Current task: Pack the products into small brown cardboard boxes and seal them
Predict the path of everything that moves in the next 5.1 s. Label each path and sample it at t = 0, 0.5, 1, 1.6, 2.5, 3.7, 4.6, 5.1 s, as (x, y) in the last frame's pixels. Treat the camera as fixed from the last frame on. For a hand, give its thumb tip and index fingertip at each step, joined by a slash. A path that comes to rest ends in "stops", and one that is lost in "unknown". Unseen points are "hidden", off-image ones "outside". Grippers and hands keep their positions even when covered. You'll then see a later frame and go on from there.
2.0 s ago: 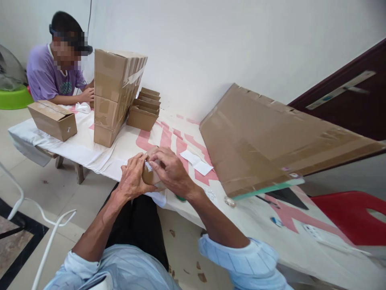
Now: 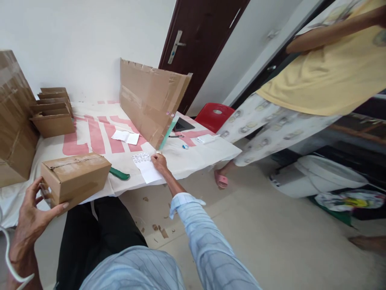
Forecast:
small brown cardboard box: (77, 180) (77, 180) (77, 180) (76, 179) (76, 180) (70, 186) (83, 191) (83, 192)
right hand: (152, 158)/(150, 160) (152, 159)/(150, 160) (151, 159)/(149, 160) (149, 159)/(149, 160) (150, 158)/(147, 159) (155, 158)/(152, 158) (111, 171)/(110, 170) (116, 172)/(116, 173)

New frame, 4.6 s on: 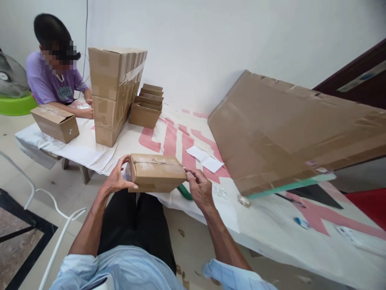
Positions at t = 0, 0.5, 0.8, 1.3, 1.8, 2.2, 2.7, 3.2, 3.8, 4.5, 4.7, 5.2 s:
small brown cardboard box: (156, 173) (155, 174) (153, 174) (155, 173) (154, 175) (153, 173) (153, 171) (154, 167) (152, 167) (149, 170) (148, 171) (153, 173)
green utility knife: (185, 192) (185, 192) (184, 188) (170, 161) (151, 158) (158, 156) (202, 159) (184, 178) (188, 182) (196, 189) stops
left hand: (139, 189)/(130, 154) (141, 187)/(135, 160) (136, 184)/(131, 162) (134, 185)/(133, 159) (135, 186)/(134, 160) (133, 181)/(131, 157) (131, 180)/(129, 154) (130, 178)/(129, 146) (132, 176)/(128, 145) (129, 178)/(127, 147) (128, 177)/(128, 150) (133, 183)/(129, 151)
right hand: (187, 172)/(183, 171) (188, 177)/(183, 177) (178, 188)/(180, 189) (178, 162)/(172, 163) (155, 157)/(154, 163) (156, 154)/(165, 159) (200, 158)/(203, 161) (186, 174)/(183, 175) (168, 182)/(165, 182) (158, 175)/(155, 177) (158, 177)/(156, 179) (166, 168)/(168, 172)

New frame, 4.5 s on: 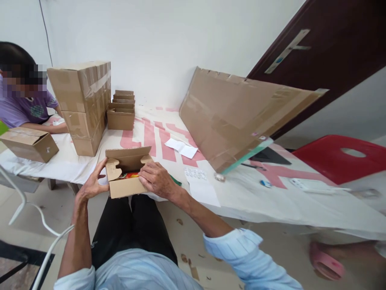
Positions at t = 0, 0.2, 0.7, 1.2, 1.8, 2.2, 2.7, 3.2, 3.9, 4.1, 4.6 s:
red snack packet: (131, 175) (131, 175) (131, 175) (131, 175) (131, 175) (130, 177) (133, 173) (131, 166) (136, 150) (131, 128) (124, 141)
left hand: (114, 186)/(108, 156) (112, 185)/(108, 158) (119, 189)/(110, 159) (120, 192)/(111, 161) (120, 192)/(110, 161) (115, 187)/(109, 161) (118, 189)/(111, 159) (117, 186)/(108, 156) (118, 157)/(119, 139) (112, 135)/(111, 127) (115, 143)/(107, 145)
right hand: (140, 176)/(139, 179) (140, 178)/(139, 181) (146, 168)/(150, 170) (153, 163)/(154, 164) (152, 170)/(153, 168) (142, 176)/(140, 174) (144, 176)/(138, 172) (145, 159)/(144, 164) (147, 142)/(143, 146) (154, 120)/(145, 119) (130, 141)/(131, 145)

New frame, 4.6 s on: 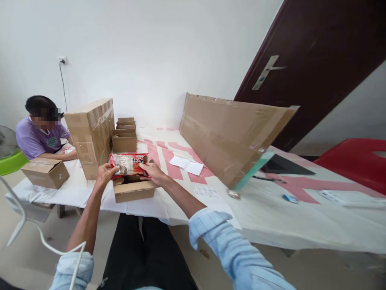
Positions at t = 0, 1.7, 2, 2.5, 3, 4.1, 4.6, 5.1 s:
small brown cardboard box: (134, 188) (134, 188) (141, 175) (138, 184) (133, 170) (133, 173) (132, 170) (129, 156)
red snack packet: (129, 164) (190, 163) (182, 160) (145, 161) (129, 153) (129, 153) (129, 153) hidden
left hand: (122, 167)/(115, 168) (114, 189)/(103, 168) (127, 190)/(116, 162) (121, 205)/(114, 177) (120, 194)/(113, 170) unknown
right hand: (136, 163)/(137, 167) (194, 169)/(196, 171) (187, 166)/(190, 167) (149, 164)/(151, 164) (140, 154)/(142, 154) (146, 180)/(145, 170) (142, 179)/(149, 161) (137, 156)/(140, 147)

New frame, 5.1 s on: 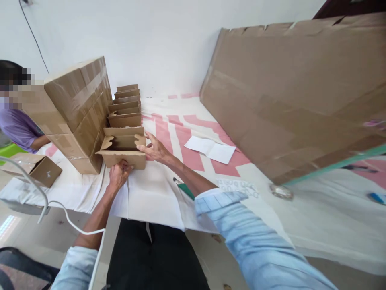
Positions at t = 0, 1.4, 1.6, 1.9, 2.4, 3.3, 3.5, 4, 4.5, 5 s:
small brown cardboard box: (124, 151) (129, 120) (127, 129) stops
green utility knife: (185, 190) (187, 187) (186, 187) (185, 183) (193, 186) (185, 188) (185, 190) (186, 192) stops
left hand: (131, 167)/(129, 166) (135, 138)/(132, 134) unknown
right hand: (136, 146)/(140, 131) (189, 191)/(184, 184) (189, 191)/(183, 183) (188, 189)/(184, 182) (221, 207)/(217, 200) (187, 194)/(187, 189) (189, 195)/(188, 190) (189, 198)/(189, 193) stops

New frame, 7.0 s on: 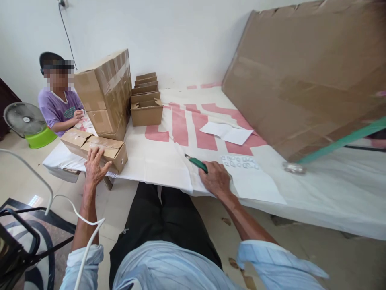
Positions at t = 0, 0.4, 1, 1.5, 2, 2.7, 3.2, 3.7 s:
small brown cardboard box: (107, 154) (107, 153) (111, 152) (116, 151) (117, 154) (119, 154) stops
green utility knife: (197, 164) (197, 162) (207, 162) stops
left hand: (110, 162)/(105, 150) (112, 162)/(108, 151) (105, 152)/(101, 149) (117, 159)/(123, 136) (124, 164)/(131, 141) (124, 162)/(130, 139) (124, 160)/(130, 139) (126, 156)/(129, 137)
right hand: (201, 168)/(200, 165) (201, 167)/(200, 163) (149, 166)/(148, 164) (143, 166)/(142, 163) (138, 165)/(137, 161) (138, 161)/(137, 161) (139, 159)/(137, 161) (142, 159)/(141, 160)

